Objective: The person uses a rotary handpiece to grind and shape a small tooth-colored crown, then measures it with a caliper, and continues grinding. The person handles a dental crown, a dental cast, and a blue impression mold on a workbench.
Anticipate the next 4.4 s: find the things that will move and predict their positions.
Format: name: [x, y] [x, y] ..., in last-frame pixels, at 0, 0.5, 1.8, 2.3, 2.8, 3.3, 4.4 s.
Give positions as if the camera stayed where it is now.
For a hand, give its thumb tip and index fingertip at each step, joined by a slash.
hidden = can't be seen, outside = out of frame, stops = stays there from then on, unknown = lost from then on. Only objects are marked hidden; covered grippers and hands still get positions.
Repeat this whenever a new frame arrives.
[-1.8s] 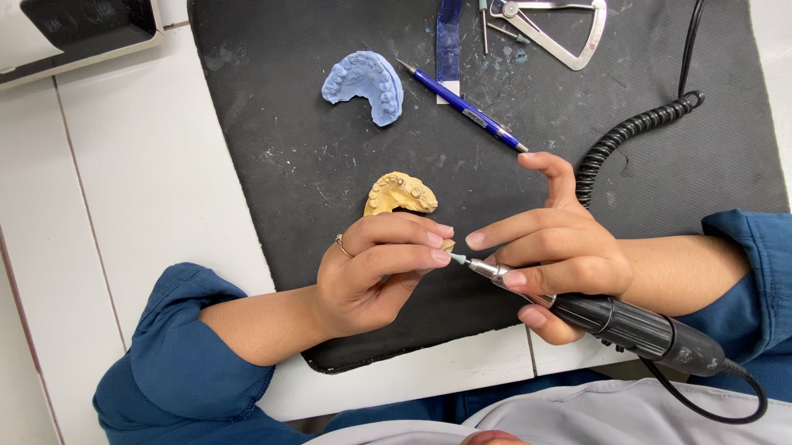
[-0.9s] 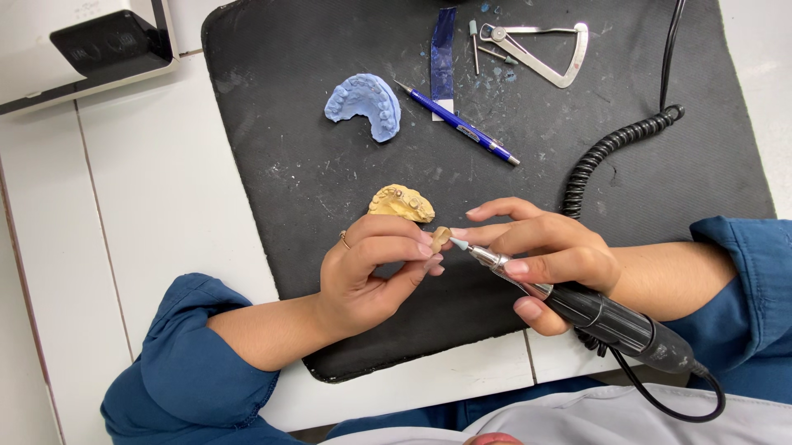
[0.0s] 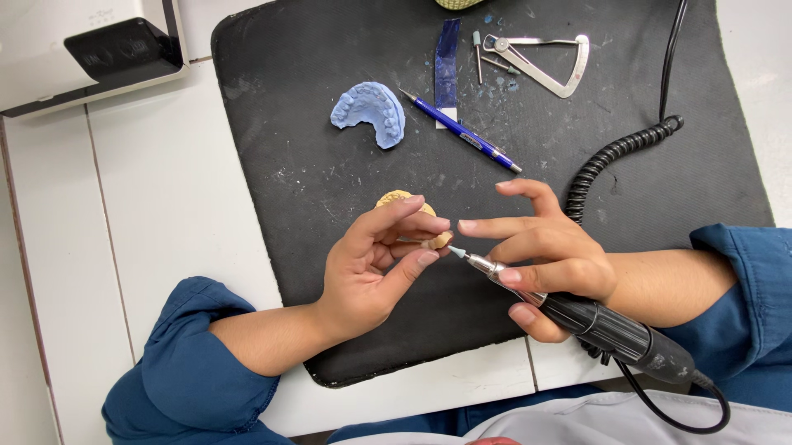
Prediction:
left hand: [427, 258]/[419, 202] [424, 249]/[434, 205] [440, 260]/[443, 235] stops

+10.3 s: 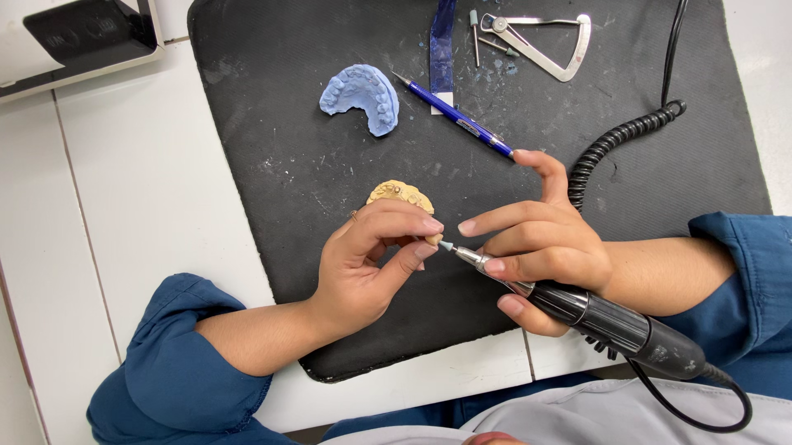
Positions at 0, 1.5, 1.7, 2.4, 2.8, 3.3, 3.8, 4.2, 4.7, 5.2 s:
left hand: [425, 252]/[428, 229] [425, 241]/[438, 213] [424, 241]/[437, 213] [422, 241]/[434, 211] [422, 241]/[434, 211] [422, 242]/[434, 212] [422, 242]/[434, 212] [422, 242]/[434, 212] [420, 236]/[422, 212] [416, 238]/[422, 213]
right hand: [503, 289]/[501, 270] [507, 291]/[503, 272] [505, 287]/[501, 265] [506, 287]/[502, 267] [507, 288]/[502, 268] [507, 288]/[502, 269] [506, 286]/[502, 265] [508, 287]/[503, 265] [501, 305]/[496, 274] [508, 289]/[502, 266]

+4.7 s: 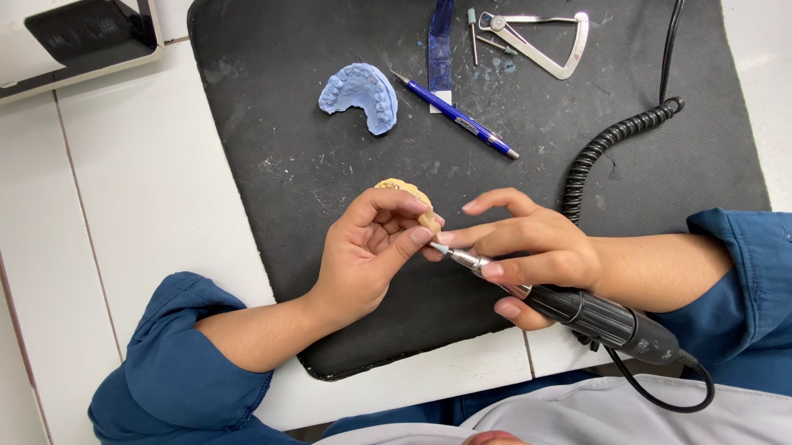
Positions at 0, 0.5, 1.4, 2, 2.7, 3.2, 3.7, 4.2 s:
black rotary handpiece: [564, 305] [578, 302] [586, 300] [580, 290] [579, 291] [579, 293] [566, 294] [573, 291]
left hand: [420, 233]/[422, 209] [416, 235]/[422, 211] [420, 238]/[419, 213] [420, 237]/[421, 221] [420, 238]/[422, 221] [421, 236]/[421, 220] [422, 235]/[422, 216] [420, 225]/[421, 167]
right hand: [500, 302]/[496, 271] [508, 286]/[502, 263] [511, 285]/[505, 263] [509, 267]/[509, 246] [507, 265]/[503, 246] [508, 269]/[507, 245] [493, 262]/[496, 241] [501, 266]/[503, 242]

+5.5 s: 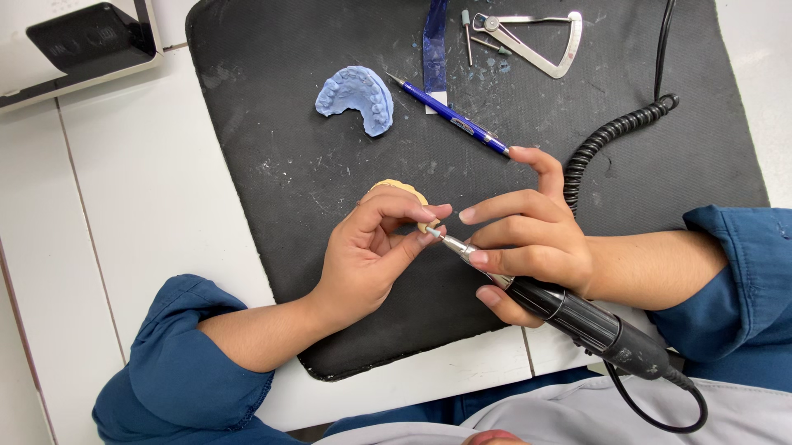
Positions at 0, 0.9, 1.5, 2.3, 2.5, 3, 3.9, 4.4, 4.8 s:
black rotary handpiece: [552, 303] [559, 300] [556, 300] [553, 301] [555, 299] [555, 301] [580, 248] [582, 224] [574, 214]
small tooth-colored crown: [427, 225] [429, 225] [431, 223] [428, 224] [430, 224] [429, 226] [406, 197] [367, 170] [382, 176]
left hand: [429, 237]/[429, 220] [429, 238]/[435, 219] [428, 238]/[436, 215] [426, 237]/[433, 215] [425, 237]/[433, 213] [427, 237]/[433, 217] [407, 214]/[406, 187] [377, 173]/[358, 170] [382, 164]/[362, 173]
right hand: [480, 281]/[482, 259] [486, 276]/[487, 254] [484, 275]/[487, 253] [481, 276]/[484, 253] [482, 274]/[486, 252] [482, 278]/[485, 255] [514, 227]/[513, 194] [513, 197]/[511, 168] [503, 189]/[499, 162]

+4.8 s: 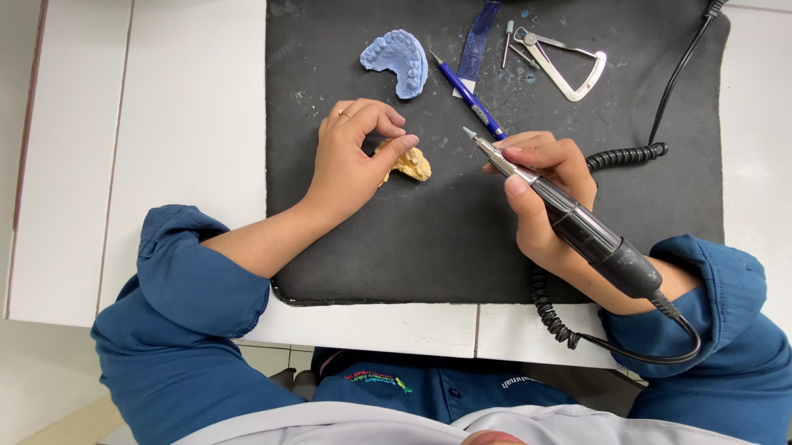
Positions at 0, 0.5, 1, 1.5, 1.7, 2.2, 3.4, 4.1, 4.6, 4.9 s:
black rotary handpiece: [567, 215] [568, 212] [553, 209] [523, 191] [511, 200] [485, 207] [567, 225] [559, 231] [514, 211] [487, 184]
small tooth-colored crown: [410, 151] [417, 158] [406, 152] [394, 144] [391, 215] hidden [378, 195] hidden hidden hidden
yellow dental cast: [407, 163] [407, 161] [411, 158] [395, 149] [391, 220] [402, 239] [376, 193] [382, 202] [409, 233] [481, 237]
left hand: [413, 140]/[394, 142] [420, 148]/[400, 141] [422, 147]/[409, 124] [403, 160]/[380, 135] [405, 225]/[378, 191] [417, 259]/[390, 241] [391, 206]/[369, 183] [398, 224]/[375, 200] [425, 251]/[404, 224] [476, 259]/[469, 233]
right hand: [514, 179]/[515, 158] [515, 179]/[516, 157] [498, 173]/[504, 151] [481, 153]/[496, 142] [480, 162]/[491, 154] [458, 172]/[464, 161] [519, 186]/[535, 169] [510, 199]/[526, 181] [495, 175]/[501, 159] [496, 163]/[493, 146]

